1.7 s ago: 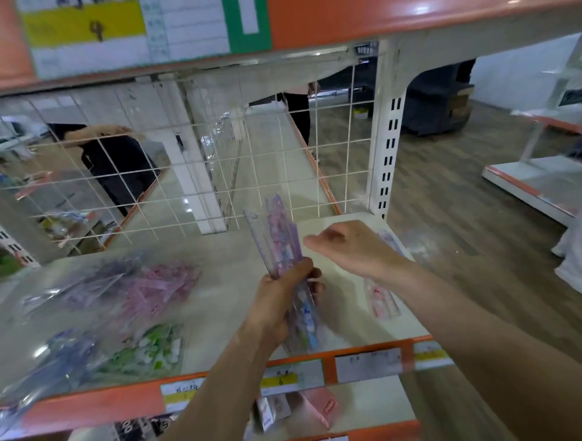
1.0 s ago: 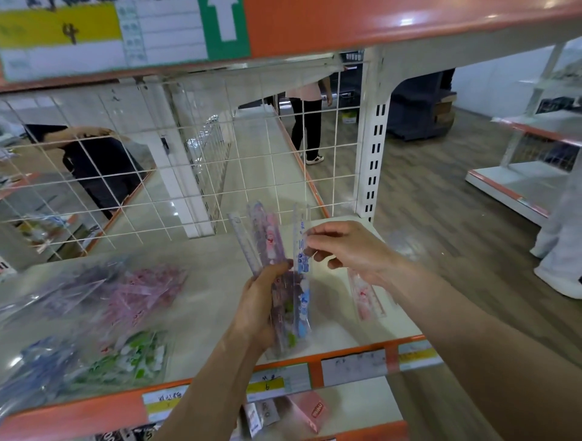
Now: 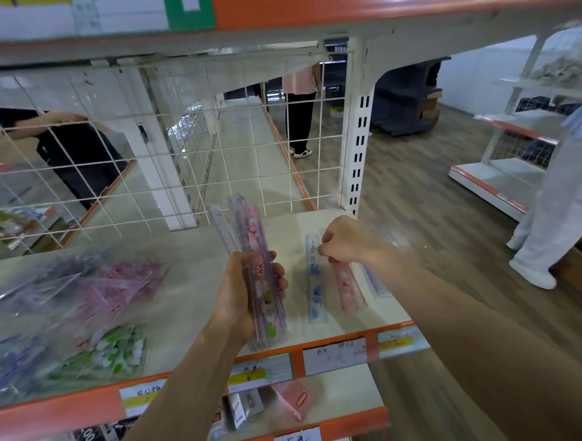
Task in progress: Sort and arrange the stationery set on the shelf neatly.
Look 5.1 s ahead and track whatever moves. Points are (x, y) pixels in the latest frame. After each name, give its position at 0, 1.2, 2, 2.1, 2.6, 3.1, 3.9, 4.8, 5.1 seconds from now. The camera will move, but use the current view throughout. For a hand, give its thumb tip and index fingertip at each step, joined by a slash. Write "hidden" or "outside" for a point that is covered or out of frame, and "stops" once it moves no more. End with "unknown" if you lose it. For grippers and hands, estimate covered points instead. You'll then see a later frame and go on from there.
bundle of plastic rulers: (257, 273) (258, 271) (260, 268) (259, 269) (254, 268) (253, 268) (237, 273) stops
blue patterned ruler: (316, 277) (314, 285) (314, 285) (314, 285) (314, 285) (314, 285) (314, 285) (312, 255) (311, 253)
pink patterned ruler: (257, 255) (358, 259) (336, 246) stops
green patterned ruler: (267, 300) (274, 299) (269, 282) (265, 278) (281, 266) (323, 242) (287, 283) stops
left hand: (262, 255)/(280, 257) (271, 253)/(278, 257) (276, 254)/(285, 254) (273, 251)/(286, 254) (271, 253)/(280, 250) (267, 252)/(274, 253) (251, 255)/(258, 259) (255, 259)/(263, 264) (256, 259)/(262, 263)
right hand: (327, 250)/(329, 256) (363, 244)/(360, 249) (267, 243)/(274, 248) (273, 242)/(273, 246) (286, 234)/(287, 226) (325, 208)/(324, 203) (304, 271)/(319, 276) (287, 284)/(295, 273) (291, 281)/(307, 274)

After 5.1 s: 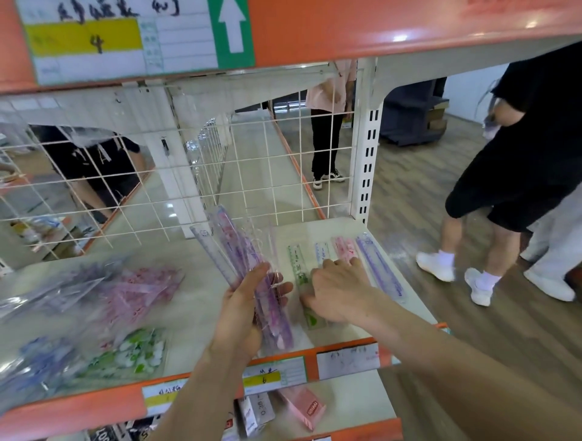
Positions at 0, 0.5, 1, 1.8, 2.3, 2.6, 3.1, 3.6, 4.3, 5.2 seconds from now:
bundle of plastic rulers: (255, 280) (255, 279) (257, 280) (258, 281) (232, 280) (226, 280) (240, 285) (248, 278) stops
blue patterned ruler: (325, 259) (328, 282) (333, 287) stops
clear ruler with pink print: hidden hidden hidden (273, 275) (316, 273) (281, 283) (272, 269) (287, 292) stops
pale pink patterned ruler: hidden hidden hidden hidden hidden hidden hidden (269, 285) (375, 240) (397, 259)
left hand: (270, 265)/(276, 269) (271, 265)/(277, 270) (271, 266)/(277, 270) (274, 267)/(281, 271) (244, 265)/(251, 268) (237, 266)/(242, 266) (249, 265)/(265, 270) (266, 260)/(274, 259) (263, 264)/(269, 269) (262, 265)/(269, 270)
right hand: (303, 287)/(319, 281) (342, 288)/(345, 282) (339, 282)/(342, 279) (282, 248)/(279, 256) (308, 237)/(303, 241) (274, 260)/(277, 269) (272, 294)/(270, 292) (269, 255)/(271, 257) (356, 224)/(352, 233) (371, 242)/(381, 246)

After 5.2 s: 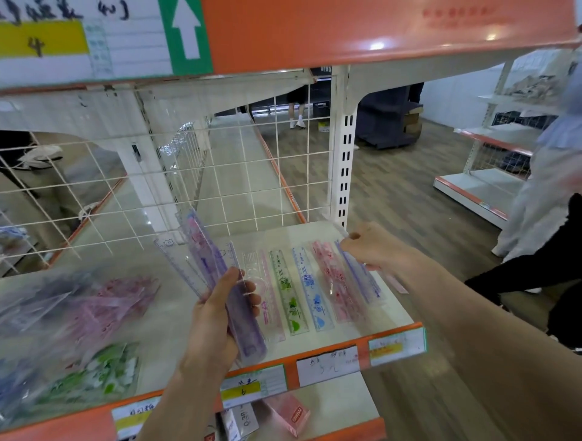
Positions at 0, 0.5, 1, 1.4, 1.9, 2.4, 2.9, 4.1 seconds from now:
bundle of plastic rulers: (226, 289) (225, 287) (227, 290) (230, 288) (231, 285) (265, 267) (317, 264) (299, 269)
pale pink patterned ruler: (373, 262) (345, 278) (343, 290) stops
translucent purple ruler: hidden hidden hidden (241, 282) (263, 283) (387, 241) (337, 243) (361, 271)
left hand: (240, 272)/(247, 278) (240, 272)/(246, 277) (243, 271)/(247, 277) (243, 270)/(250, 277) (247, 271)/(253, 271) (282, 252)/(287, 259) (343, 243)/(348, 249) (316, 251)/(321, 252)
right hand: (349, 245)/(359, 249) (325, 250)/(347, 248) (308, 238)/(327, 248) (246, 253)/(247, 261) (270, 250)/(267, 257) (356, 211)/(356, 211) (337, 211)/(334, 201) (361, 250)/(364, 257)

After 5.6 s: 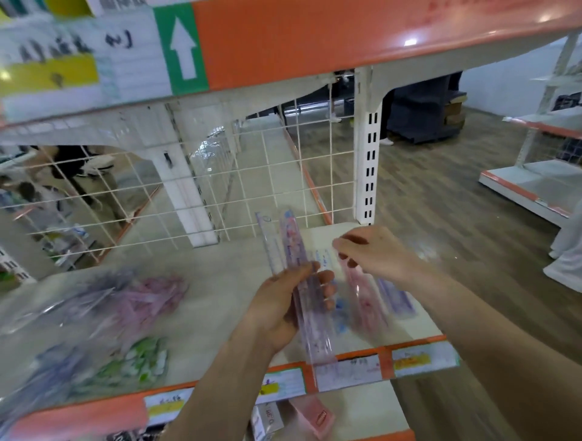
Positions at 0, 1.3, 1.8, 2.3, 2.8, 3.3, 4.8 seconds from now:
bundle of plastic rulers: (305, 286) (312, 290) (291, 277) (274, 281) (261, 283) (272, 285) (284, 281)
translucent purple ruler: (311, 296) (391, 277) (390, 302) (390, 302) hidden hidden hidden
clear lilac ruler: hidden hidden (313, 289) (296, 285) (327, 279) (360, 295) (433, 298)
pink patterned ruler in sleeve: hidden hidden hidden hidden hidden (289, 286) (369, 276)
left hand: (317, 268)/(325, 270) (314, 268)/(332, 269) (310, 262)/(321, 258) (295, 267)/(298, 262) (281, 269)/(280, 262) (290, 260)/(295, 263) (303, 260)/(305, 263)
right hand: (335, 241)/(341, 257) (387, 255)/(399, 266) (308, 249)/(308, 252) (308, 241)/(310, 242) (317, 237)/(307, 233) (285, 241)/(283, 248) (406, 291)/(397, 287)

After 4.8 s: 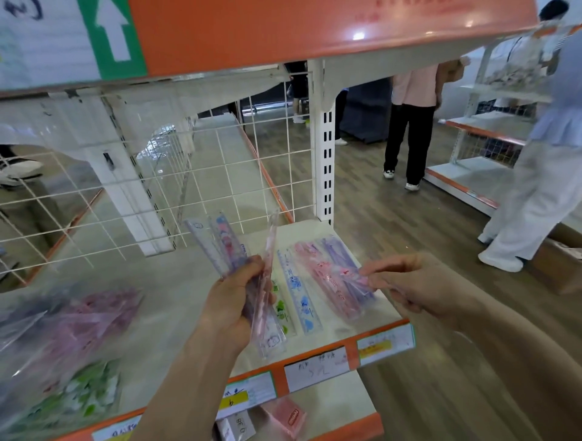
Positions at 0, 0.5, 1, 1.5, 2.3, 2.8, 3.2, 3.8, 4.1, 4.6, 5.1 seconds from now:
bundle of plastic rulers: (247, 284) (250, 282) (289, 284) (299, 280) (263, 291) (257, 286) (267, 291) (269, 293) (267, 296) (236, 299) (249, 304)
clear lilac ruler: (391, 286) (376, 298) (359, 311) (415, 284) (409, 279) (325, 273) (349, 266) (351, 272) hidden hidden hidden
pink patterned ruler in sleeve: (332, 271) (326, 278) hidden hidden (329, 289) stops
light pink ruler: (266, 277) (267, 277) (317, 264) (325, 278) (330, 285) (334, 293) stops
translucent purple ruler: hidden hidden hidden hidden hidden hidden hidden hidden (272, 298) (343, 260) (354, 273)
left hand: (267, 260)/(268, 263) (271, 262)/(271, 263) (314, 268)/(315, 267) (330, 254)/(329, 263) (281, 271)/(285, 271) (288, 266)/(285, 268) (286, 267)/(292, 271) (286, 269)/(289, 267) (293, 273)/(299, 273) (245, 275)/(256, 279) (253, 275)/(270, 280)
right hand: (367, 282)/(358, 279) (351, 294)/(342, 292) (307, 274)/(317, 288) (311, 275)/(329, 278) (317, 269)/(332, 264) (318, 289)/(310, 272) (349, 248)/(366, 253) (339, 242)/(350, 249) (275, 258)/(285, 272) (322, 212)/(320, 224) (348, 245)/(349, 256)

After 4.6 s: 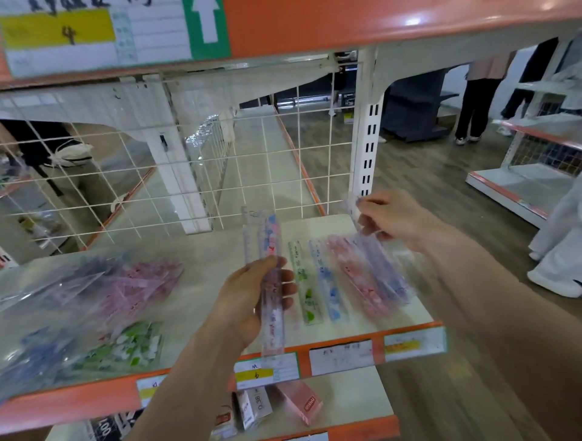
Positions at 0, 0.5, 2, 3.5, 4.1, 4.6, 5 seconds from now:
bundle of plastic rulers: (268, 280) (280, 287) (256, 277) (233, 272) (253, 263) (257, 277) (260, 273)
translucent purple ruler: (377, 255) (389, 270) (374, 278) stops
blue patterned ruler: hidden hidden (275, 276) (331, 294) (331, 294) (331, 294) hidden
blue cartoon ruler in sleeve: hidden hidden hidden (283, 260) (284, 257) (333, 275) (319, 263)
left hand: (279, 259)/(289, 264) (286, 260)/(302, 267) (277, 262)/(288, 264) (254, 267)/(269, 265) (288, 276)/(285, 279) (258, 275)/(271, 275) (255, 274)/(264, 267)
right hand: (359, 205)/(356, 217) (383, 242)/(382, 253) (276, 254)/(280, 264) (289, 232)/(285, 234) (290, 231)/(276, 234) (342, 258)/(340, 264) (302, 298)/(292, 297)

